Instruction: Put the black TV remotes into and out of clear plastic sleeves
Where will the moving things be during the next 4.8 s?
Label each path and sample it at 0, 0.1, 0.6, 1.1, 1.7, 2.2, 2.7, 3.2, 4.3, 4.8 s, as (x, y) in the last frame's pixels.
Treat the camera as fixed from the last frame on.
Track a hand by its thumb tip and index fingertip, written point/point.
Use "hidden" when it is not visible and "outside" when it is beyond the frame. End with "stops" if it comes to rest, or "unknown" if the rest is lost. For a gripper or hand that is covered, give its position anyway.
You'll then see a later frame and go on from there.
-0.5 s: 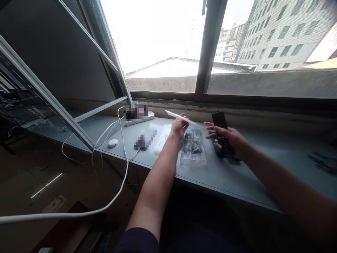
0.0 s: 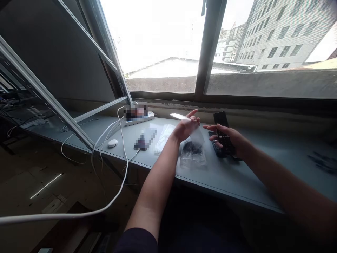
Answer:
black TV remote: (224, 133) (222, 134) (219, 137) (219, 137) (218, 138) (218, 137) (219, 137) (219, 138) (223, 132) (220, 132)
clear plastic sleeve: (191, 124) (192, 125) (192, 126) (194, 123) (192, 123) (196, 120) (191, 128) (168, 142) (167, 139) (167, 139)
left hand: (196, 120)/(195, 108) (199, 122)/(200, 110) (194, 118)/(196, 111) (191, 116)/(195, 113) (193, 117)/(190, 107) (190, 110)/(198, 110) (194, 121)/(191, 118) (170, 130)/(168, 123) (195, 117)/(196, 124) (194, 119)/(194, 127)
right hand: (215, 125)/(208, 129) (213, 127)/(207, 131) (210, 131)/(201, 135) (210, 130)/(202, 132) (210, 130)/(201, 133) (211, 130)/(201, 133) (210, 130)/(201, 133) (211, 129)/(204, 134) (220, 125)/(209, 124) (218, 126)/(209, 125)

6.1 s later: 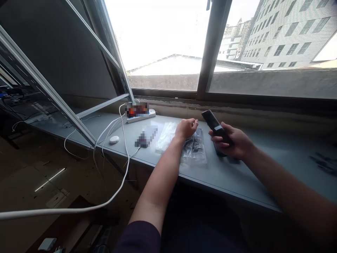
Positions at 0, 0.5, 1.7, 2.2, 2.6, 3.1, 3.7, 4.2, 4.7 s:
right hand: (219, 125)/(212, 124) (219, 124)/(209, 124) (214, 130)/(214, 124) (211, 133)/(213, 129) (209, 132)/(211, 126) (219, 122)/(212, 123) (213, 132)/(210, 124) (209, 131)/(213, 125) (208, 134)/(212, 130)

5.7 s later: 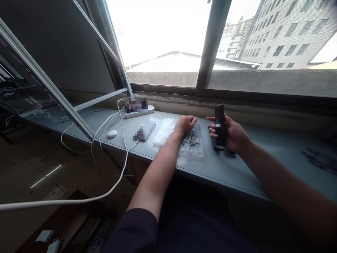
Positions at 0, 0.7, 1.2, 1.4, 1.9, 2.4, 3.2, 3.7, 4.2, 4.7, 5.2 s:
black TV remote: (220, 125) (209, 132) (206, 139) stops
black TV remote: (196, 138) (196, 138) (196, 138) (196, 138) (195, 137) (200, 134) (203, 127) (207, 130) stops
clear plastic sleeve: (196, 141) (196, 141) (196, 141) (196, 141) (195, 139) (200, 135) (203, 127) (208, 131) stops
left hand: (197, 118)/(196, 124) (199, 117)/(197, 123) (199, 117)/(197, 124) (196, 118)/(196, 122) (194, 123)/(198, 124) (193, 120)/(196, 120) (198, 111)/(195, 112) (202, 111)/(198, 114) (202, 112)/(208, 115) (202, 109)/(205, 112) (202, 109)/(204, 111)
right hand: (221, 115)/(212, 118) (206, 127)/(209, 120) (204, 132)/(203, 131) (200, 135)/(198, 132) (195, 145)/(195, 144) (199, 133)/(201, 134) (201, 135)/(201, 135) (207, 123)/(204, 123) (204, 130)/(202, 130) stops

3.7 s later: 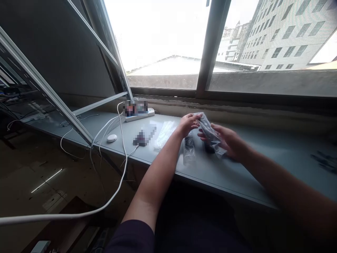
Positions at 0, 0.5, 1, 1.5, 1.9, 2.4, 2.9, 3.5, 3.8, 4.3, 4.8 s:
clear plastic sleeve: (211, 134) (212, 136) (211, 135) (211, 135) (211, 132) (210, 131) (209, 130) (209, 126) (207, 125) (204, 122) (203, 122)
left hand: (203, 114)/(199, 116) (203, 115)/(209, 117) (203, 111)/(207, 115) (203, 111)/(205, 113) (204, 111)/(211, 117) (203, 110)/(209, 117) (205, 111)/(209, 120) (208, 113)/(207, 123) (206, 111)/(203, 122) (206, 111)/(204, 122) (206, 112)/(206, 121)
right hand: (209, 125)/(206, 126) (206, 133)/(204, 133) (206, 133)/(204, 132) (206, 133)/(204, 134) (206, 132)/(207, 133) (206, 132)/(206, 132) (206, 131)/(206, 133) stops

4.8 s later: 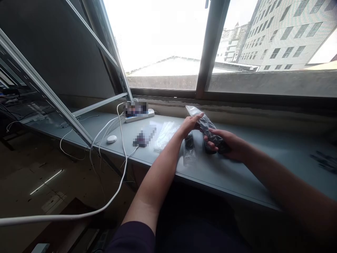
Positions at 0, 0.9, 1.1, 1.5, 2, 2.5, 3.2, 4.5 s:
black TV remote: (213, 135) (219, 140) (222, 136) (224, 132) (221, 134) (222, 133) (221, 133) (218, 139)
clear plastic sleeve: (203, 122) (190, 115) (181, 113) (191, 116) (190, 116) (197, 113) (190, 117) (181, 130)
left hand: (206, 113)/(206, 122) (191, 110)/(194, 109) (178, 109)/(179, 104) (188, 109)/(192, 106) (179, 108)/(183, 105) (191, 115)/(190, 113) (185, 116)/(183, 107) (179, 107)/(174, 103)
right hand: (207, 130)/(207, 133) (209, 129)/(206, 132) (213, 125)/(209, 126) (214, 123)/(211, 120) (211, 127)/(208, 126) (209, 128)/(208, 124) (207, 129)/(207, 124) (205, 131)/(201, 132)

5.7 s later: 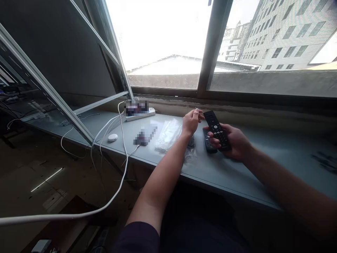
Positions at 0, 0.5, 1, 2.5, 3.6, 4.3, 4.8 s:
left hand: (197, 108)/(203, 113) (199, 112)/(203, 120) (200, 111)/(202, 119) (198, 115)/(200, 123) stops
right hand: (215, 125)/(207, 127) (215, 124)/(208, 125) (213, 127)/(207, 124) (219, 123)/(210, 122) (206, 132)/(213, 127) (219, 122)/(211, 122) (217, 122)/(211, 124)

